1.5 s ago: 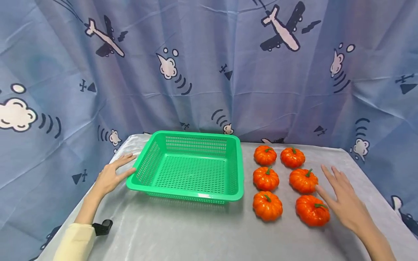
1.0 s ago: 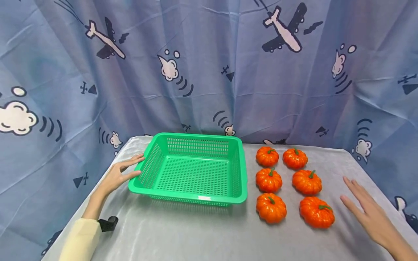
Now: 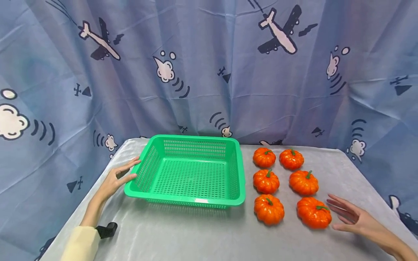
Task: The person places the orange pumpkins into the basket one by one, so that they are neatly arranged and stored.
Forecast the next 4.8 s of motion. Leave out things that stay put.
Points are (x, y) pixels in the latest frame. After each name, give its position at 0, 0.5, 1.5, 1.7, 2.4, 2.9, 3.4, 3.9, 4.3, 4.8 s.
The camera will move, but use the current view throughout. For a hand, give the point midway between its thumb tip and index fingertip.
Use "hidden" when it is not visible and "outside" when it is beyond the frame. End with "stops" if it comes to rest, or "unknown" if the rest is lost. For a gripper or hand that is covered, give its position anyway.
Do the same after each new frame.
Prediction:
orange pumpkin: (314, 213) (314, 213) (311, 212) (312, 211) (321, 199) (318, 195) (312, 189) (305, 186) (295, 181) (287, 176)
right hand: (333, 208) (329, 208) (314, 209) (315, 208) (324, 197) (320, 192) (315, 187) (308, 183) (299, 179) (291, 174)

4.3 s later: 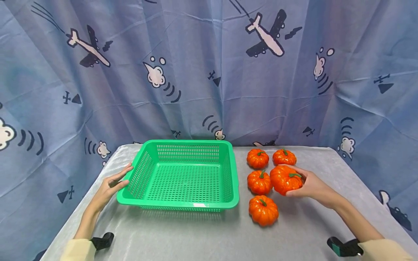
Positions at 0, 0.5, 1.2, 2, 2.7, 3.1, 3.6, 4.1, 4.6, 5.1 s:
orange pumpkin: (287, 181) (279, 175) (271, 170) (259, 168) (251, 164) (244, 163) (237, 158) (230, 155) (224, 154) (219, 149)
right hand: (291, 178) (283, 173) (276, 168) (265, 166) (256, 163) (248, 161) (240, 157) (233, 154) (228, 153) (223, 149)

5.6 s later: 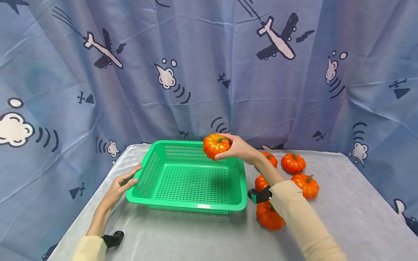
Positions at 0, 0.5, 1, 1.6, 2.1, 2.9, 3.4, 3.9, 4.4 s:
orange pumpkin: (216, 146) (207, 144) (191, 145) (183, 152) (182, 159) (179, 169) (178, 170) (177, 169) (174, 169)
right hand: (221, 146) (212, 143) (197, 145) (188, 151) (187, 160) (184, 169) stops

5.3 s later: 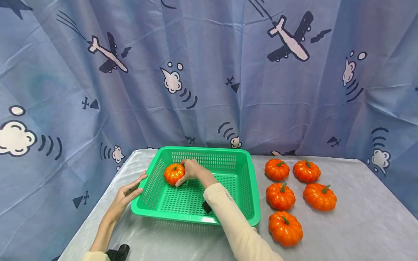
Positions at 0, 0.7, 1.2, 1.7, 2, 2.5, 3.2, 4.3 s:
right hand: (185, 175) (187, 176) (190, 171) (202, 155) (237, 164) (305, 194) (346, 202) (335, 196)

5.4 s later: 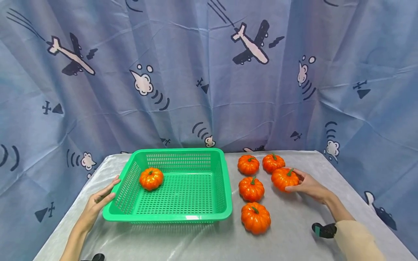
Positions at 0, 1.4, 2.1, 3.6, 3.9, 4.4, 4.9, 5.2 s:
orange pumpkin: (285, 179) (233, 150) (203, 149) (143, 176) (140, 184) (137, 194) (139, 200) (141, 201)
right hand: (293, 177) (239, 150) (210, 149) (151, 175) (149, 184) (146, 189) (148, 198) (149, 201)

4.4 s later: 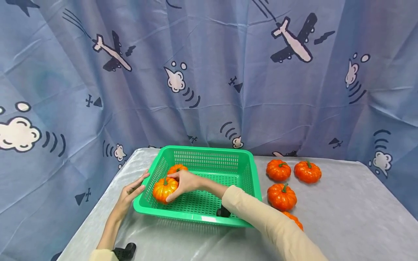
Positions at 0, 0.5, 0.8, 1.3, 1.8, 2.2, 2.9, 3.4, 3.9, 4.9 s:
orange pumpkin: (167, 191) (168, 197) (169, 198) (169, 199) stops
right hand: (174, 186) (175, 195) (176, 198) (175, 198) (175, 199) (175, 198) (208, 161) (318, 162) (347, 173) (324, 172)

